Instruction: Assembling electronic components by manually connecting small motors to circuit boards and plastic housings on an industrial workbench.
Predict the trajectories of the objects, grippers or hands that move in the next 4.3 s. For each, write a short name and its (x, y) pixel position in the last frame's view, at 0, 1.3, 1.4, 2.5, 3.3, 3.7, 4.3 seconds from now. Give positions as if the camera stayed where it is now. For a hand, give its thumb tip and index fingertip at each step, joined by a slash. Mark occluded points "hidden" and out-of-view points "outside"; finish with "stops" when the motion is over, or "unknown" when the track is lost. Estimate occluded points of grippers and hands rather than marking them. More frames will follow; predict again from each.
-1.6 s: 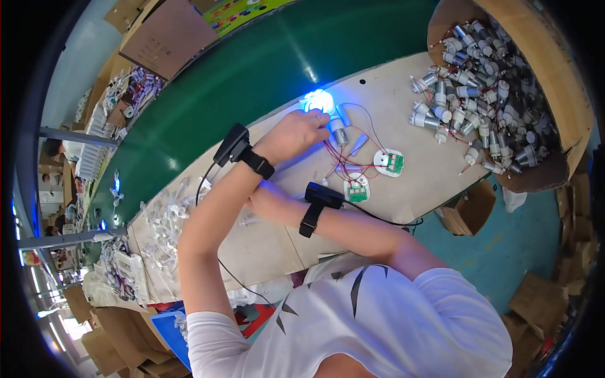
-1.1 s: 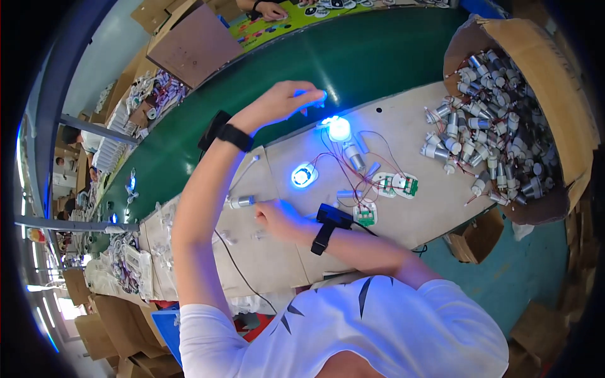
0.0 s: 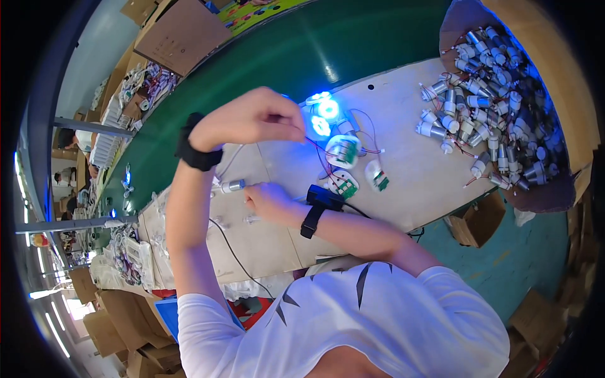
black-faced circuit board wired to blue LED and battery: (338, 146) (279, 118) (279, 115) (259, 153) (261, 153) (261, 149) (257, 136)
white circuit board housing wired to blue LED: (357, 144) (357, 144) (357, 144) (276, 40) (255, 19) (248, 37) (248, 37)
circuit board wired to blue LED, battery and motor: (342, 175) (342, 175) (342, 175) (342, 175) (342, 175) (298, 150) (294, 121)
left hand: (296, 139)/(294, 137) (237, 104)/(235, 104) (238, 102)/(236, 103) (222, 157)/(222, 158) (229, 163)/(228, 160) (259, 166)/(253, 146) (249, 143)/(247, 143)
right hand: (248, 203)/(252, 200) (255, 206)/(257, 203) (256, 206)/(258, 204) (330, 0)/(345, 1) (286, 33)/(291, 32) (293, 113)/(286, 113) (294, 40)/(280, 49)

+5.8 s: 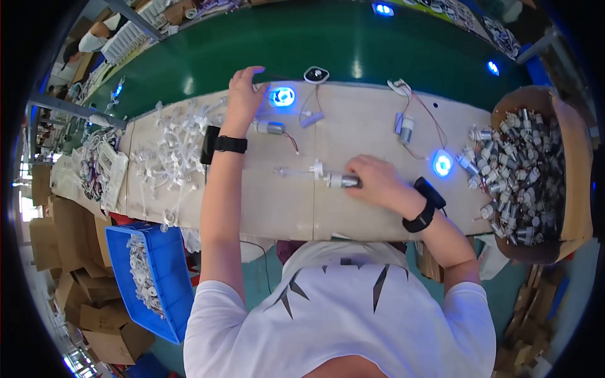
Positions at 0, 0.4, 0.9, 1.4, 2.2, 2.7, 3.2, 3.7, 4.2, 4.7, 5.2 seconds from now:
black-faced circuit board wired to blue LED and battery: (302, 90) (302, 90) (302, 90) (302, 90) (302, 58) (312, 92) (318, 99) (326, 106) (327, 106) stops
small silver pump motor with clear tubes: (340, 180) (357, 181) (363, 177) (376, 172) (368, 150) (360, 150) (352, 159) (355, 163) stops
left hand: (263, 79)/(259, 68) (293, 173)/(294, 160) (305, 179)/(304, 167) (316, 117)/(307, 111) (315, 60)/(315, 48) (306, 76)/(325, 69) (317, 95)/(321, 93) (324, 103)/(327, 101) (331, 111)/(326, 100) stops
right hand: (353, 189)/(350, 173) (380, 189)/(377, 177) (401, 171)/(395, 161) (400, 147)/(394, 136) (359, 112)/(361, 112) (347, 112)/(346, 111) (340, 111)/(339, 108) (344, 111)/(343, 111) stops

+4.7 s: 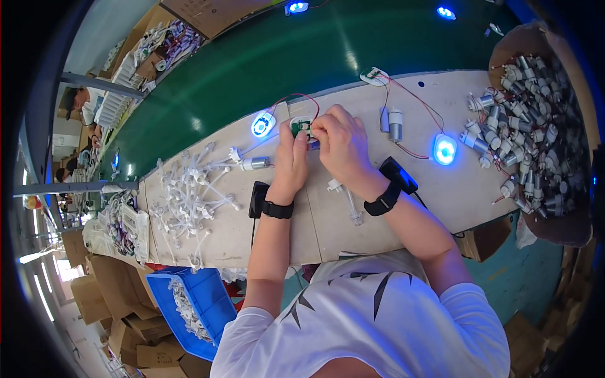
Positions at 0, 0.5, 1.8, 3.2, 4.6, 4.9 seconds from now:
black-faced circuit board wired to blue LED and battery: (300, 128) (301, 124) (181, 48) (178, 92) stops
small silver pump motor with clear tubes: (337, 181) (336, 183) (228, 63) (183, 68) stops
small silver pump motor with red wire: (256, 163) (256, 163) (256, 163) (336, 188) (322, 183) (322, 182)
clear tubing with white valve: (234, 154) (234, 154) (234, 154) (310, 147) (344, 212) (337, 201)
left hand: (302, 133)/(298, 122) (304, 129)/(301, 121) (180, 50)/(187, 44) (310, 163)/(306, 138) (302, 175)/(301, 153) (300, 168)/(306, 152)
right hand: (318, 129)/(318, 130) (318, 127)/(317, 126) (288, 173)/(283, 160) (319, 171)/(319, 154) (323, 170)/(316, 161) (317, 164)/(311, 169)

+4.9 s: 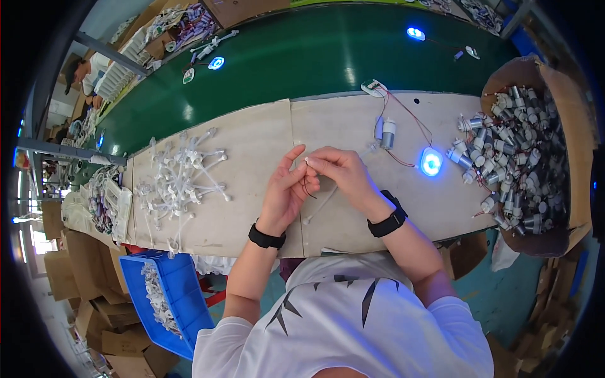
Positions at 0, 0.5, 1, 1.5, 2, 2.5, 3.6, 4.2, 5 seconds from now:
small silver pump motor with red wire: (317, 177) (323, 176) (331, 146) (310, 70) (317, 73) (323, 67) (266, 72) (263, 89) (290, 134)
clear tubing with white valve: (328, 197) (334, 189) (346, 172) (296, 129) (303, 140) (304, 146) (269, 147) (264, 185) (278, 173)
left hand: (297, 161)/(303, 148) (309, 149)/(314, 146) (324, 147)/(333, 129) (302, 86)/(317, 80) (306, 89)/(325, 85) (308, 84)/(325, 89) (275, 87)/(284, 78) (269, 126)/(283, 121) (294, 152)/(303, 154)
right hand: (314, 159)/(307, 164) (314, 150)/(309, 159) (325, 87)/(314, 98) (349, 6)/(338, 14) (348, 14)/(342, 14) (360, 17)/(356, 17) (272, 71)/(276, 73) (273, 72)/(267, 73) (312, 109)/(294, 109)

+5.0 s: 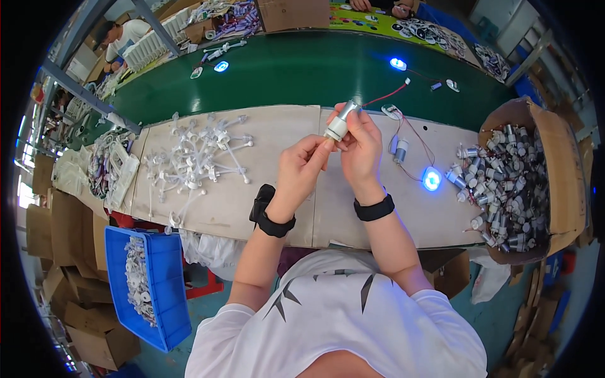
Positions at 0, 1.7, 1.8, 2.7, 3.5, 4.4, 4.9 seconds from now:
small silver pump motor with red wire: (342, 121) (351, 97) (337, 91) (183, 90) (436, 74) (429, 50) (263, 29)
clear tubing with white valve: (323, 151) (310, 142) (309, 141) hidden (303, 143) (304, 144) (309, 155)
left hand: (330, 143)/(335, 148) (329, 167)/(327, 164) (331, 163)/(329, 160) (343, 156)/(341, 154) (325, 162)/(324, 159) (322, 161)/(323, 156) (331, 173)/(333, 165)
right hand: (354, 111)/(338, 109) (341, 84)/(331, 95) (328, 77)/(320, 90) (176, 82)/(179, 93) (438, 65)/(425, 69) (422, 46)/(419, 47) (261, 25)/(262, 29)

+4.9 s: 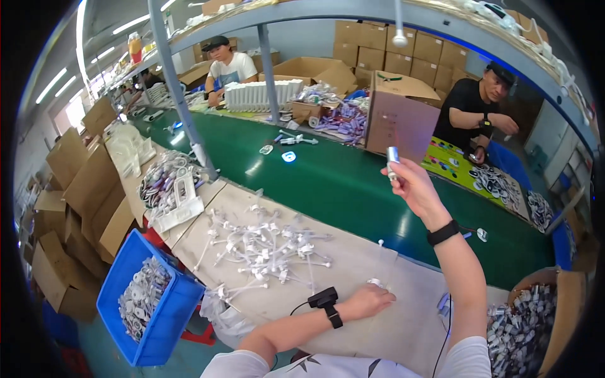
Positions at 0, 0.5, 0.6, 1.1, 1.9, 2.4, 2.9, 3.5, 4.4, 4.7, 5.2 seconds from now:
small silver pump motor with red wire: (393, 164) (418, 204) (461, 250) outside hidden hidden hidden hidden hidden hidden hidden
clear tubing with white valve: (375, 283) (374, 274) (373, 272) (371, 262) (387, 280) (392, 280) (391, 280) (389, 292) (382, 280) (381, 281) (366, 276)
small silver pump motor with red wire: hidden hidden hidden hidden hidden (493, 316) (516, 306) (396, 299) (411, 302) (408, 300) (407, 299)
left hand: (388, 303)/(393, 298) (380, 287)/(380, 281) (382, 283)/(382, 275) (375, 278)/(373, 272) (389, 295)/(390, 290) (398, 296)/(400, 291) (394, 294)/(396, 290) (391, 307)/(389, 293) (382, 291)/(387, 286) (379, 290)/(382, 285) (364, 284)/(365, 279)
right hand: (395, 162)/(391, 162) (410, 220)/(412, 200) (451, 268)/(459, 243) outside (466, 361)/(467, 355) (486, 323)/(494, 317) (511, 311)/(513, 303) (408, 293)/(396, 292) (411, 287)/(406, 285) (418, 285)/(411, 282) (436, 288)/(428, 291)

